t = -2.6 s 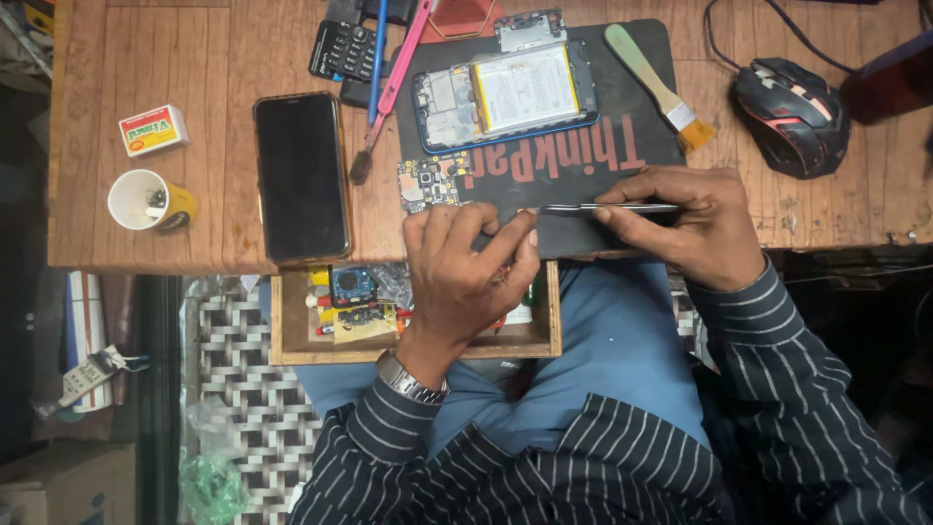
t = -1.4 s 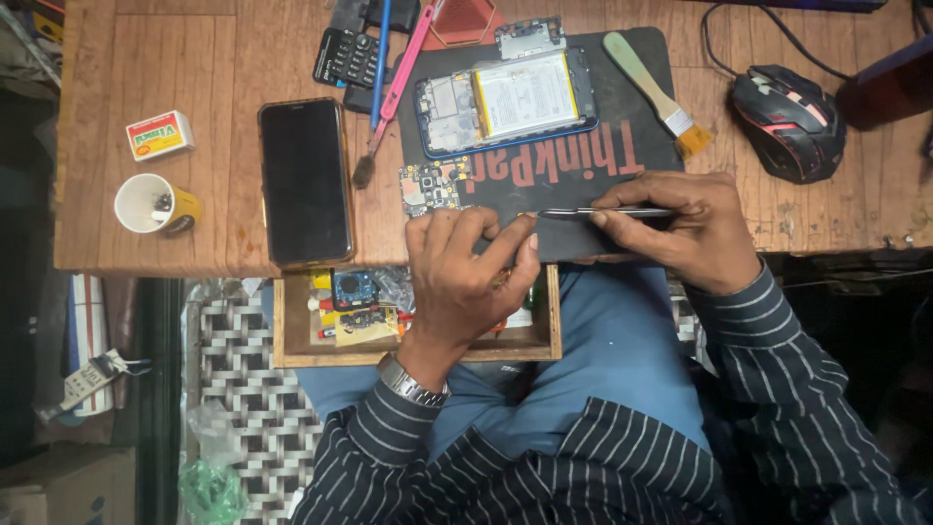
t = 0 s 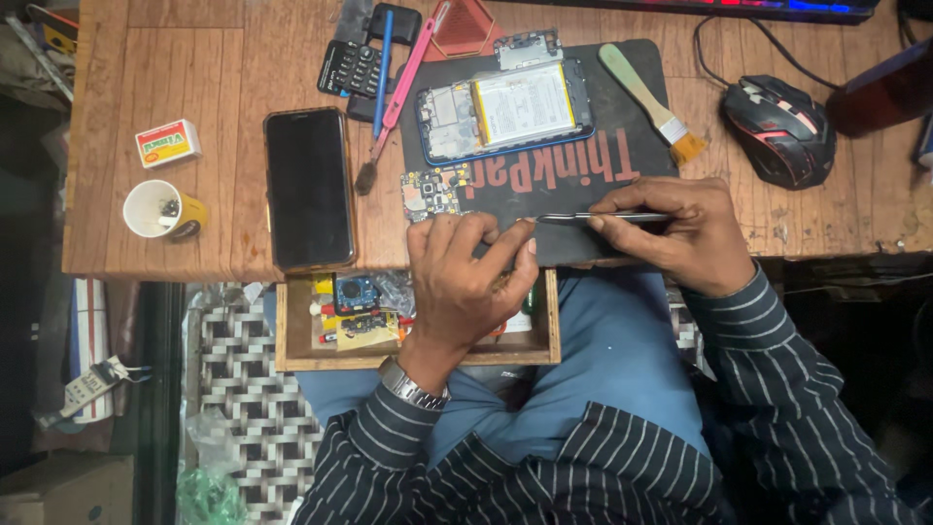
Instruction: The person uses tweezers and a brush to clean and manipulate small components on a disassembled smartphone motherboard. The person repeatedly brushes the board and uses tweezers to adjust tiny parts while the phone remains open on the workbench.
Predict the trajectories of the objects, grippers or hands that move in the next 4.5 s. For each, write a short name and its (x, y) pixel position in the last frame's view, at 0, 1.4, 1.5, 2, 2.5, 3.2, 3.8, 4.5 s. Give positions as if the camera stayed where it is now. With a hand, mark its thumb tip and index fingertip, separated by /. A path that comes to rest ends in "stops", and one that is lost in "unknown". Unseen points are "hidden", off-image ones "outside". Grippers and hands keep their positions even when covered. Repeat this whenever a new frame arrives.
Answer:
metal tweezers: (604, 217) (608, 220) (608, 219) (605, 221) (604, 219) (602, 220) (655, 165) (630, 153)
right hand: (600, 224)/(598, 209) (602, 227)/(602, 211) (603, 226)/(603, 210) (600, 227)/(601, 210) (601, 225)/(599, 210) (601, 225)/(599, 210) (641, 164)/(647, 152) (641, 158)/(655, 153)

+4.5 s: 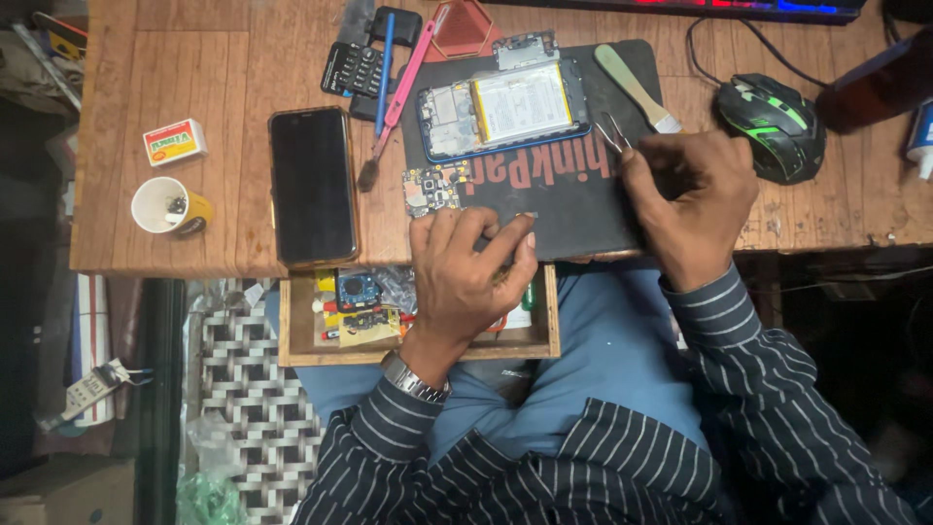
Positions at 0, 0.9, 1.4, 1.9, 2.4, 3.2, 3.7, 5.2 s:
green-handled brush with orange bristles: (647, 102) (689, 79) (574, 180) (568, 189) (565, 189) (561, 184) (566, 180) (544, 192)
right hand: (636, 157)/(650, 152) (686, 133)/(691, 118) (565, 204)/(563, 187) (565, 205)/(562, 192) (562, 210)/(563, 192) (561, 210)/(570, 190) (567, 207)/(575, 188) (546, 218)/(556, 197)

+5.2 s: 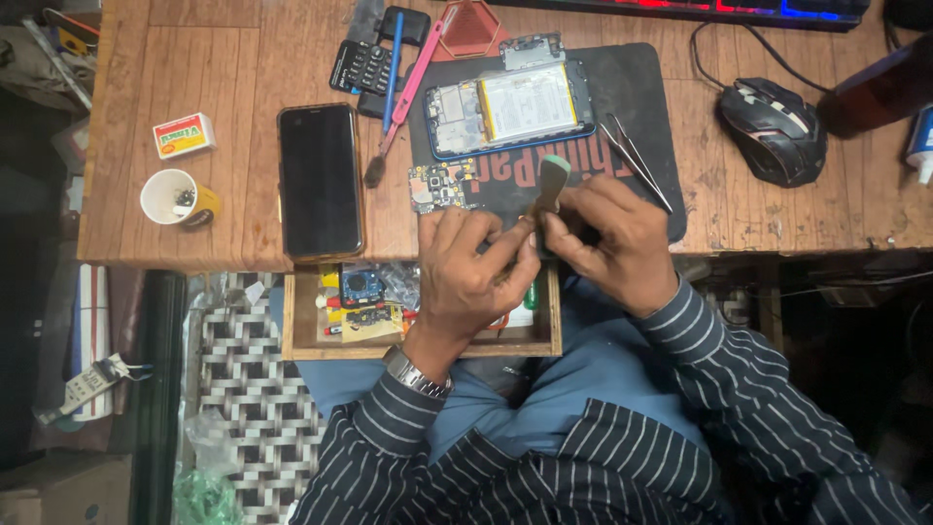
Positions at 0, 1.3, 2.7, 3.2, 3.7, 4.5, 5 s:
green-handled brush with orange bristles: (548, 191) (552, 188) (561, 183) (560, 187) stops

